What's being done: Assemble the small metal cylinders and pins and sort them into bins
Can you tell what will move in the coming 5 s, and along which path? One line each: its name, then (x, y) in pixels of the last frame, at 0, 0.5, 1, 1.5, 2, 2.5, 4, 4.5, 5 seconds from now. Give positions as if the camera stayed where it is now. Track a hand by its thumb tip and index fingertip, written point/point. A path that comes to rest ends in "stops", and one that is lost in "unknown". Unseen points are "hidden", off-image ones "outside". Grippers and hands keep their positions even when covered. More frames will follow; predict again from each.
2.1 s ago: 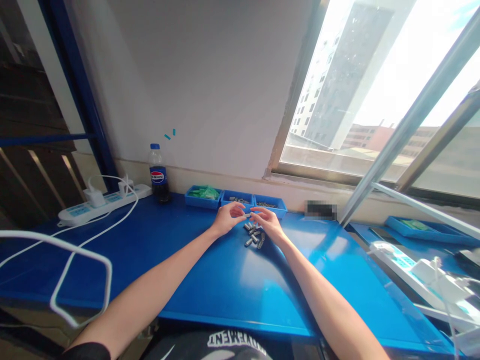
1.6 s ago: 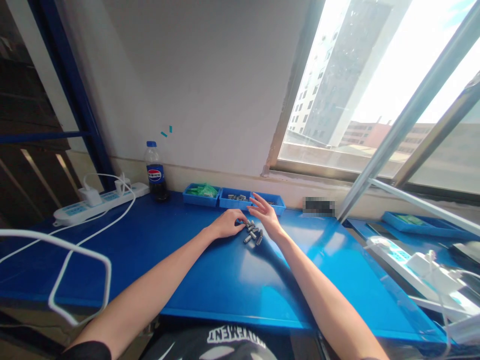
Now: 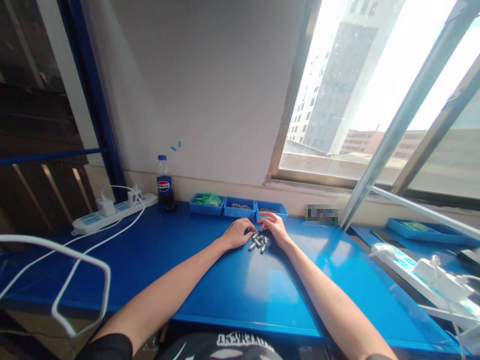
left hand: (254, 233)/(256, 234) (252, 229)/(252, 227) (254, 227)/(251, 222) (258, 238)/(259, 235) (256, 246)/(258, 235) (248, 228)/(248, 227) (248, 227)/(249, 224) (243, 215)/(242, 213) (246, 220)/(244, 217)
right hand: (262, 219)/(259, 214) (258, 219)/(255, 220) (254, 224)/(252, 224) (259, 215)/(258, 207) (260, 216)/(258, 216) (250, 231)/(259, 229) (256, 218)/(253, 212) (254, 218)/(250, 217) (250, 224)/(246, 219)

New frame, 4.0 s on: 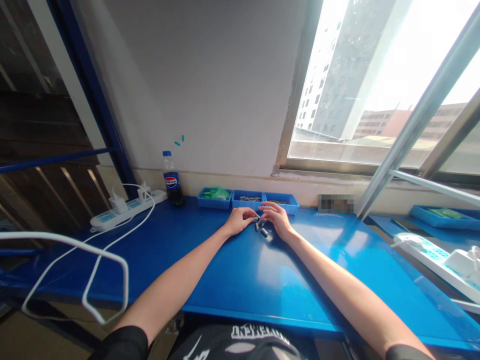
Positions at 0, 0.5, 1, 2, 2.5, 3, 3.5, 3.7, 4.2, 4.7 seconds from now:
left hand: (256, 219)/(257, 217) (251, 208)/(249, 206) (255, 213)/(253, 210) (255, 221)/(259, 219) (254, 210)/(252, 209) (254, 212)/(253, 209) (257, 214)/(256, 215) (259, 219)/(258, 219) (256, 223)/(259, 220) (253, 208)/(252, 206)
right hand: (264, 211)/(261, 204) (263, 210)/(258, 209) (258, 217)/(254, 211) (269, 209)/(264, 198) (269, 207)/(264, 204) (263, 211)/(255, 209) (267, 211)/(262, 199) (268, 210)/(263, 199) (278, 204)/(272, 201) (275, 204)/(269, 203)

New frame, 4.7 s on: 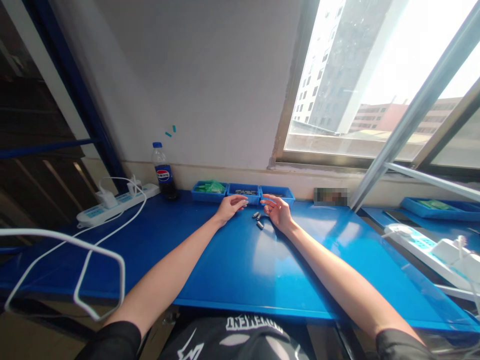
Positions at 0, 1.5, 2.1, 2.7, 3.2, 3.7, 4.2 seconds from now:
left hand: (248, 202)/(248, 199) (253, 213)/(257, 210) (253, 212)/(255, 210) (252, 206)/(247, 198) (251, 204)/(251, 206) (259, 219)/(264, 218) (252, 211)/(254, 207)
right hand: (271, 197)/(265, 197) (262, 208)/(262, 188) (267, 202)/(266, 194) (257, 208)/(252, 202) (259, 206)/(256, 194) (267, 202)/(267, 189) (266, 201)/(265, 194)

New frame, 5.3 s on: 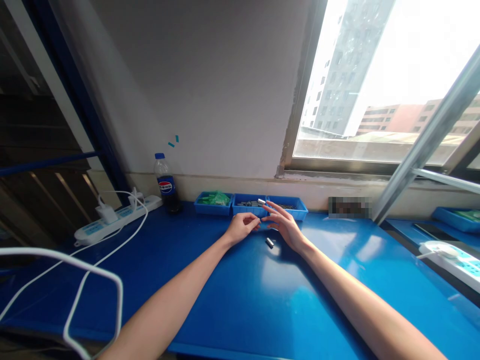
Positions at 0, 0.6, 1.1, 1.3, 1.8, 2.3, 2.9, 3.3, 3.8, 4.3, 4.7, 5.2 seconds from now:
small metal cylinder: (269, 243) (270, 241) (261, 218) (260, 217) (259, 219) hidden hidden hidden hidden hidden hidden hidden
left hand: (262, 221)/(262, 224) (271, 244)/(272, 239) (261, 215)/(262, 223) (259, 213)/(261, 222) (259, 213)/(259, 222) (261, 249)/(260, 237) (258, 226)/(254, 220) (260, 223)/(254, 216) (258, 221)/(255, 220) (254, 227)/(251, 230) (255, 230)/(250, 233) (255, 230)/(251, 234)
right hand: (271, 216)/(267, 205) (274, 215)/(267, 211) (272, 216)/(266, 214) (271, 220)/(262, 214) (271, 218)/(266, 219) (274, 214)/(269, 216) (269, 217)/(266, 219) (264, 225)/(259, 219) (265, 223)/(263, 219) (271, 216)/(269, 218) (263, 231)/(271, 238) (262, 232)/(268, 240)

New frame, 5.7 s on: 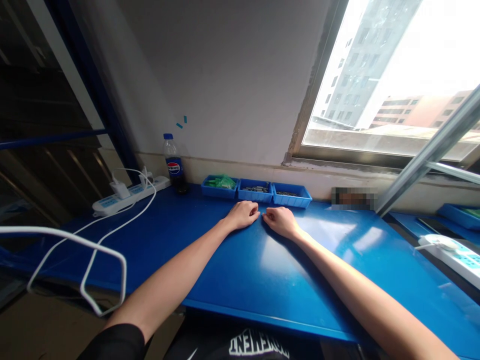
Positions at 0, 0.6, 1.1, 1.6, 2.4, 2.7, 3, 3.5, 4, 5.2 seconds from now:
batch of small metal cylinders: (257, 189) (257, 189) (257, 189) (258, 189) (257, 193) (257, 193) (258, 196) (259, 200) (260, 203) (265, 214)
left hand: (259, 214)/(255, 216) (259, 214)/(255, 216) (248, 203)/(256, 191) (253, 205)/(255, 191) (250, 204)/(254, 201) (250, 203)/(254, 203) (250, 207)/(253, 206) (260, 213)/(260, 211) (268, 217)/(264, 212) (269, 224)/(269, 201)
right hand: (265, 216)/(271, 223) (269, 211)/(268, 213) (271, 212)/(267, 196) (266, 213)/(264, 199) (267, 213)/(263, 207) (267, 213)/(264, 211) (269, 211)/(266, 209) (273, 207)/(276, 192) (273, 207)/(275, 201) (273, 205)/(277, 204)

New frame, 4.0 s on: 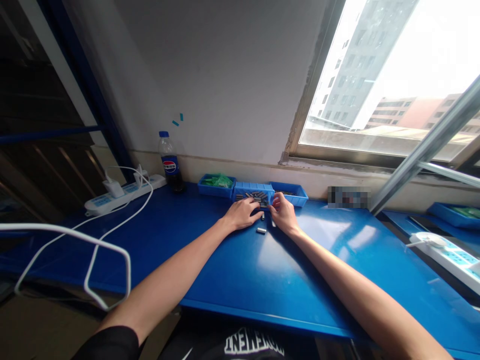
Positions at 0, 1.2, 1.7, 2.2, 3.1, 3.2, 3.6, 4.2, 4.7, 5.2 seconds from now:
blue plastic bin: (253, 193) (254, 192) (254, 192) (255, 197) (259, 195) (260, 192) (262, 182) (255, 188) stops
blue plastic bin: (289, 194) (289, 194) (289, 194) (289, 194) (289, 194) (289, 194) (289, 194) (287, 192) (292, 192) (255, 191)
batch of small metal cylinders: (257, 202) (261, 213) (262, 214) (260, 218) stops
left hand: (264, 216)/(260, 211) (265, 222)/(266, 200) (267, 222)/(266, 203) (268, 220)/(269, 207) (267, 216)/(267, 211) (261, 208)/(260, 204) (247, 195)/(254, 195) (246, 191)/(249, 192) (256, 199)/(257, 196) (254, 198)/(246, 179)
right hand: (269, 206)/(271, 200) (269, 204)/(273, 203) (270, 205)/(271, 202) (273, 209)/(272, 206) (274, 205)/(274, 202) (275, 202)/(274, 200) (276, 185)/(280, 188) (277, 197)/(280, 196) (292, 199)/(290, 198) (272, 200)/(270, 193)

